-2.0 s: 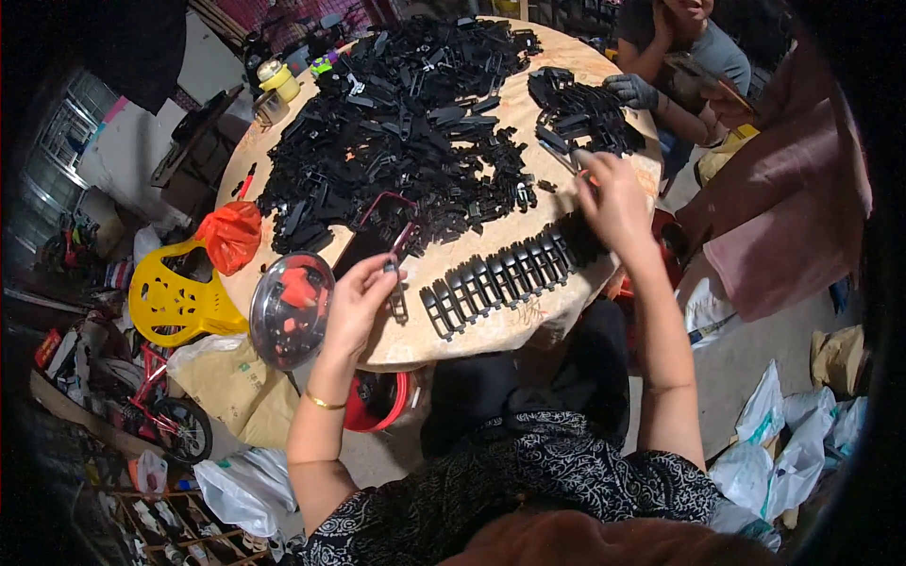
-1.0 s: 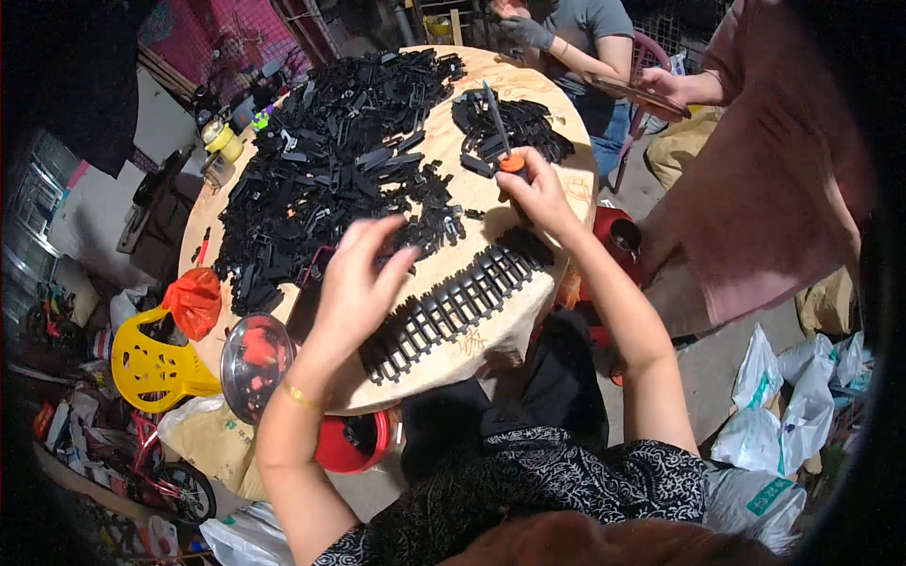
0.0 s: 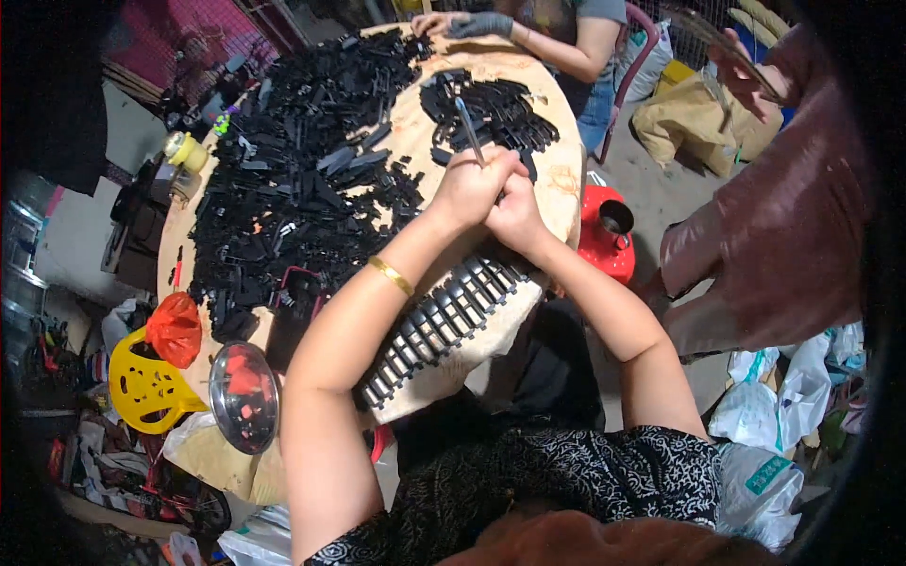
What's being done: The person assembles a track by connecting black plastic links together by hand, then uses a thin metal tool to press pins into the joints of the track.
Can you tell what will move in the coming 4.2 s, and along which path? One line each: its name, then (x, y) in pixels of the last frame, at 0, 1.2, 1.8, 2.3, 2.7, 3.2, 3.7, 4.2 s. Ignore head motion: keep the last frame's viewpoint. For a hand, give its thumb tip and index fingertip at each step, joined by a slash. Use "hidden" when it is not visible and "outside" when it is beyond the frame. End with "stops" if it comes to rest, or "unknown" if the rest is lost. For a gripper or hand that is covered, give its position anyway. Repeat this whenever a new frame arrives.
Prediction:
orange and black screwdriver: (478, 156) (465, 161) (439, 176) (427, 181) (431, 182) (424, 193) (407, 199) (391, 205)
left hand: (511, 157)/(519, 175) (494, 153)/(499, 173) (467, 163)/(482, 181) (453, 169)/(473, 187) (459, 173)/(469, 192) (451, 185)/(462, 205) (432, 193)/(447, 215) (419, 197)/(435, 215)
right hand: (468, 197)/(468, 182) (451, 194)/(453, 172) (434, 207)/(437, 181) (423, 215)/(425, 192) (419, 222)/(421, 196) (410, 233)/(413, 206) (394, 245)/(395, 219) (385, 250)/(384, 221)

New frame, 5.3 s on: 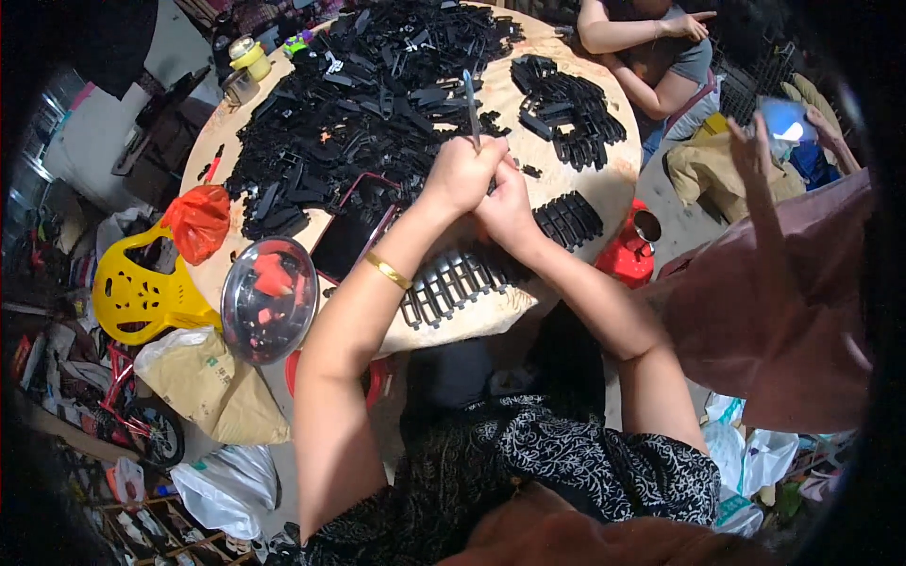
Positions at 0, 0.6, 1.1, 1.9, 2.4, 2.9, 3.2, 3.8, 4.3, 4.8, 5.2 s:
orange and black screwdriver: (477, 146) (463, 149) (428, 159) (416, 171) (403, 175) (387, 187) (378, 196) (357, 201) (380, 143) (384, 170) (384, 170)
short row of black plastic links: (442, 290) (442, 290) (442, 290) (442, 290) (442, 290) (442, 290) (442, 290) (442, 290) (442, 290) (450, 268) (424, 275)
left hand: (499, 142)/(505, 163) (486, 139)/(488, 164) (458, 146)/(468, 170) (444, 163)/(453, 185) (428, 162)/(438, 184) (412, 171)/(423, 192) (407, 181)/(420, 202) (383, 187)/(400, 208) (390, 223)/(371, 195) (498, 314)/(477, 247) (533, 289)/(518, 219)
right hand: (457, 182)/(460, 164) (442, 181)/(444, 171) (419, 193)/(424, 166) (401, 208)/(404, 185) (387, 211)/(392, 188) (375, 224)/(378, 201) (368, 233)/(371, 209) (353, 239)/(357, 217) (381, 169)/(391, 131) (532, 225)/(548, 171) (548, 253)/(554, 206)

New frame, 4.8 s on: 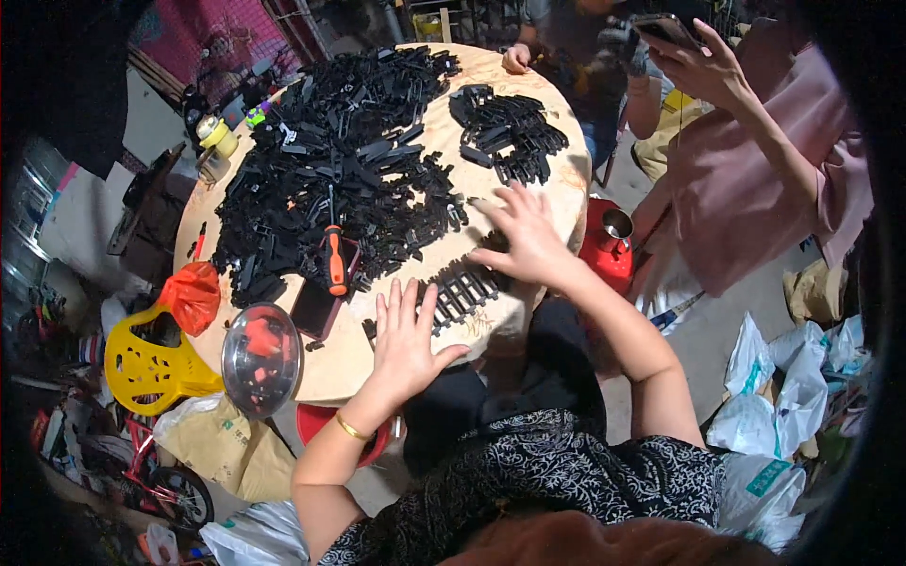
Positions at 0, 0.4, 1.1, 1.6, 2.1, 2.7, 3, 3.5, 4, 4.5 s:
long row of black plastic links: (493, 258) (500, 253) (515, 239) (520, 208) (514, 205) (505, 114) (503, 120) (509, 137) hidden hidden
short row of black plastic links: (418, 311) (395, 321) (398, 304) (398, 304) (398, 304) (398, 304) (398, 304) (398, 304) (421, 317) (463, 299)
left hand: (463, 345)/(430, 288) (494, 315)/(464, 254) (509, 268)/(497, 223) (514, 218)/(493, 191) (508, 200)/(482, 183) (491, 119)/(481, 117) (480, 92)/(488, 112) (401, 241)/(388, 226) (426, 350)/(392, 289) (456, 324)/(444, 267)
right hand: (478, 256)/(482, 202) (501, 279)/(497, 232) (538, 258)/(522, 223) (531, 218)/(536, 188) (526, 200)/(531, 177) (508, 116)/(517, 104) (503, 104)/(508, 95) (504, 126)/(508, 109) (448, 337)/(415, 285) (483, 321)/(458, 271)

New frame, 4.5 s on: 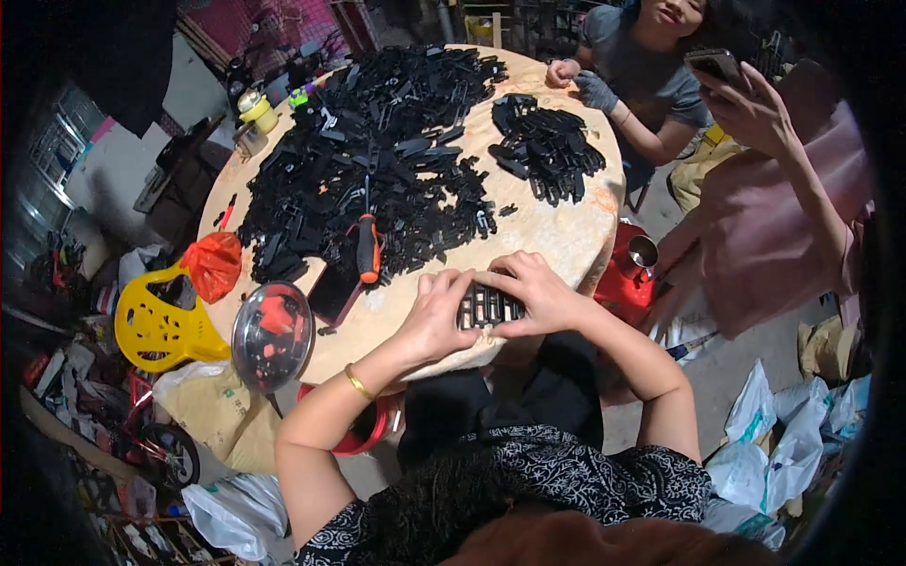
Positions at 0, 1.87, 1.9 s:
left hand: (473, 329)/(470, 271) (467, 152)/(464, 131) (464, 152)/(462, 131)
right hand: (500, 331)/(484, 277) (470, 214)/(466, 194) (464, 222)/(463, 199)

